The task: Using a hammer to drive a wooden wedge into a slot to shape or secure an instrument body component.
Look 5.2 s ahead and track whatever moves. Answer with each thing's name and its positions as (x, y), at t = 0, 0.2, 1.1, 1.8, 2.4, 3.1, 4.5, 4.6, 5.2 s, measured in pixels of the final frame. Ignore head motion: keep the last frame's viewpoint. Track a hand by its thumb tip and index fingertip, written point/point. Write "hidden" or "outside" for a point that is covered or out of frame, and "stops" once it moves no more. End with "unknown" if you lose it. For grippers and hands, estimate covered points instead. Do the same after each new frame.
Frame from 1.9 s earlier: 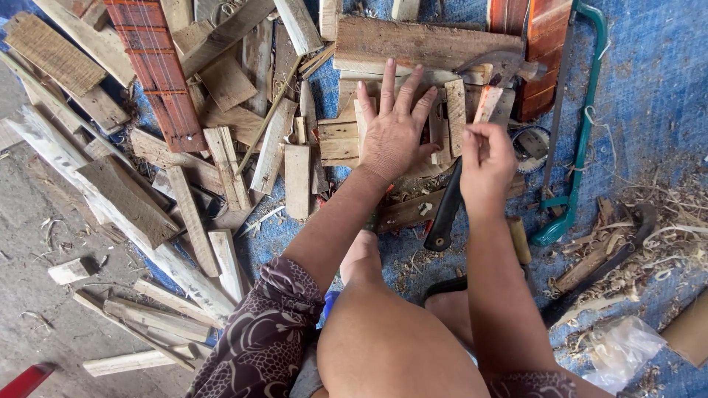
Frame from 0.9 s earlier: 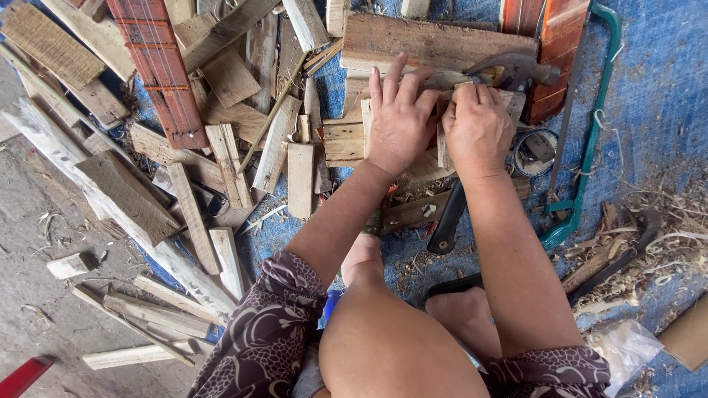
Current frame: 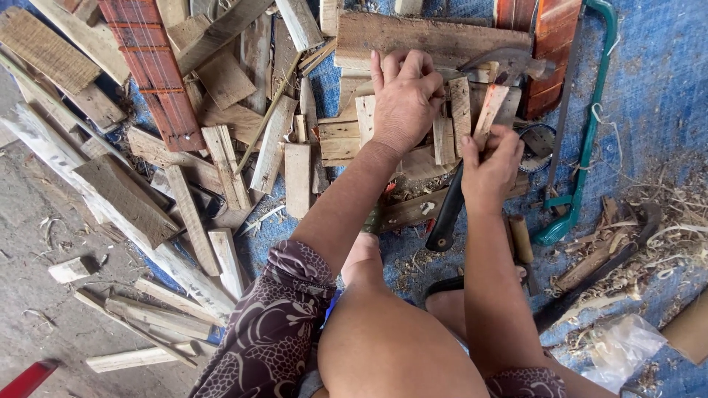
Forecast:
claw hammer with black grip: (481, 132) (483, 130) (525, 152) (477, 174) (478, 172) (468, 190) (477, 189) (482, 188) (488, 175)
left hand: (431, 95)/(433, 95) (428, 94)/(430, 95) (433, 96)/(439, 89) (429, 95)/(432, 95) (427, 95)/(431, 93) (437, 97)/(432, 90) (444, 162)/(448, 140) (446, 164)/(449, 140) (437, 161)/(450, 140)
right hand: (467, 139)/(491, 132) (471, 155)/(487, 141) (494, 176)/(512, 156) (462, 182)/(463, 174) (466, 178)/(476, 168) (455, 203)/(457, 200) (466, 196)/(464, 194) (471, 193)/(469, 187) (473, 181)/(476, 170)

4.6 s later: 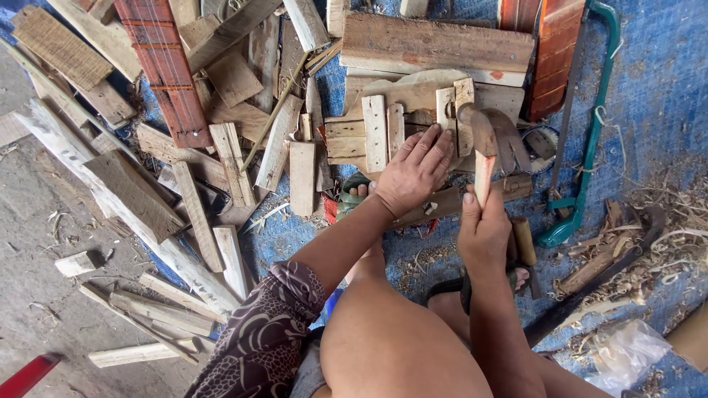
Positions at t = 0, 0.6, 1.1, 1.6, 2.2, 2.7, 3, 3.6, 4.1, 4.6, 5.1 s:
claw hammer with black grip: (482, 186) (489, 172) (492, 181) (487, 182) (482, 183) (485, 182) (488, 174) (493, 144) (501, 157) (509, 147) (480, 152)
left hand: (447, 165)/(451, 141) (439, 162)/(452, 141) (440, 160)/(453, 143) (442, 161)/(450, 141) (447, 185)/(455, 126) (432, 154)/(453, 124) (430, 152)/(452, 120) (438, 150)/(454, 121) (436, 150)/(452, 121) (434, 149)/(452, 121) (440, 152)/(453, 121)
right hand: (472, 193)/(470, 188) (474, 180)/(477, 170) (475, 187)/(474, 176) (475, 192)/(469, 187) (473, 192)/(465, 190) (472, 192)/(466, 191) (476, 184)/(472, 181) (484, 157)/(484, 151) (485, 167)/(485, 157) (497, 163)/(492, 161) (470, 166)/(476, 173)

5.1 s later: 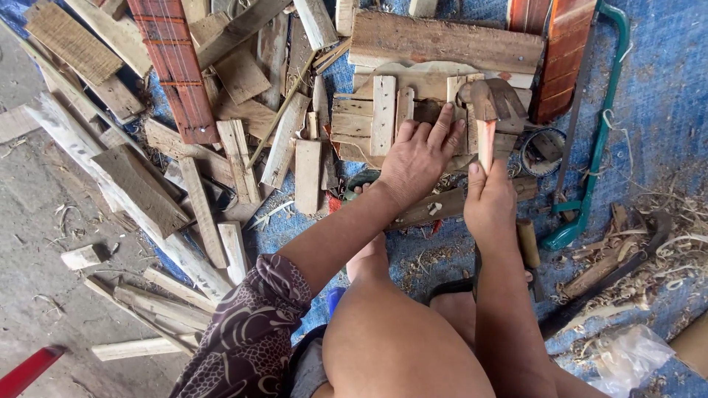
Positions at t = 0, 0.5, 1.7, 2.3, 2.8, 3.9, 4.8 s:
claw hammer with black grip: (486, 151) (480, 149) (481, 150) (492, 151) (487, 145) (499, 177) (498, 177)
left hand: (445, 151)/(459, 119) (439, 88)/(443, 65) (445, 77)/(445, 64) (442, 77)/(441, 76) (439, 77)/(439, 77) (460, 172)/(455, 111) (463, 162)/(457, 107)
right hand: (475, 165)/(481, 173) (471, 164)/(477, 171) (471, 168)/(472, 175) (481, 166)/(480, 173) (473, 158)/(475, 159) (488, 188)/(475, 192) (490, 188)/(477, 191)

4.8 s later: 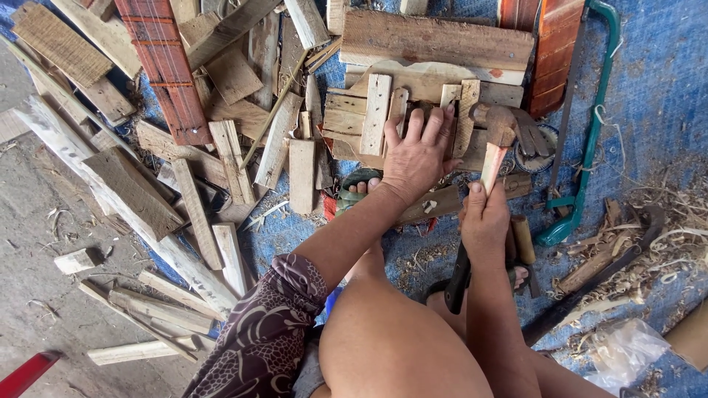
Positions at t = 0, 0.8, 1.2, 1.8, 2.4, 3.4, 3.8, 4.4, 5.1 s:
claw hammer with black grip: (490, 175) (490, 175) (490, 174) (479, 144) (493, 144) (495, 104) (500, 110) (498, 139) (492, 132)
left hand: (456, 161)/(448, 106) (442, 170)/(445, 117) (429, 167)/(444, 121) (440, 161)/(447, 110) (438, 173)/(446, 112) (437, 162)/(447, 115) (435, 160)/(448, 115) (434, 170)/(448, 114) (436, 170)/(447, 113)
right hand: (482, 185)/(469, 189) (481, 185)/(469, 191) (480, 184)/(471, 194) (477, 158)/(473, 160) (483, 157)/(483, 162) (493, 116)/(497, 128) (496, 125)/(496, 135) (497, 156)/(497, 156) (489, 150)/(490, 149)

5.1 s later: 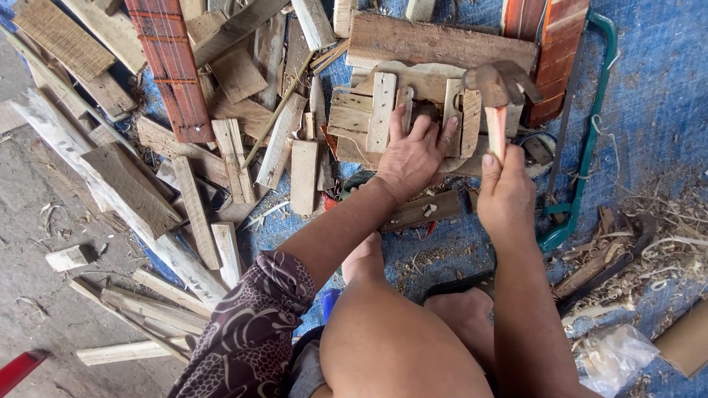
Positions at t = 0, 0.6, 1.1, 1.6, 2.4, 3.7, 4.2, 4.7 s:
claw hammer with black grip: (497, 138) (503, 146) (492, 149) (522, 116) (516, 124) (490, 153) (487, 154) (484, 155)
left hand: (438, 174)/(452, 117) (436, 172)/(450, 116) (439, 172)/(451, 116) (440, 169)/(453, 117) (437, 169)/(452, 116) (435, 170)/(452, 116) (449, 85)/(443, 72) (454, 76)/(452, 69)
right hand: (494, 156)/(494, 154) (493, 161)/(495, 155) (487, 165)/(483, 160) (518, 128)/(504, 131) (512, 137)/(503, 142) (481, 172)/(490, 171) (480, 173)/(486, 174) (475, 173)/(479, 172)

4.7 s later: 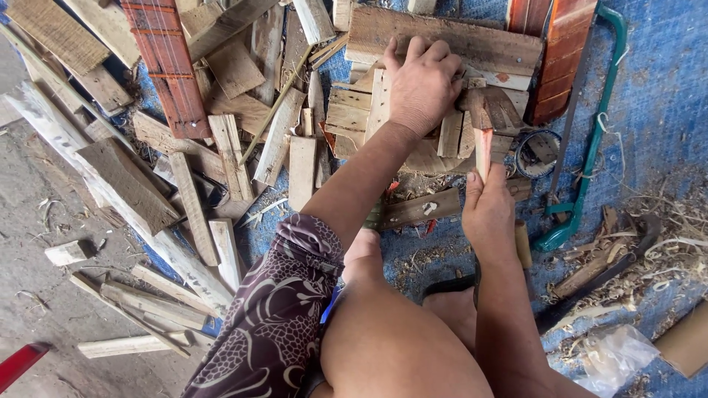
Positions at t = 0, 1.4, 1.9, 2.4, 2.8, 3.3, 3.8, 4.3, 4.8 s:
left hand: (453, 77)/(451, 69) (453, 75)/(448, 77) (448, 78)/(449, 74) (448, 75)/(451, 73) (450, 74)/(448, 73) (450, 74)/(447, 72) (447, 71)/(448, 72) (449, 75)/(452, 71) (443, 82)/(443, 82)

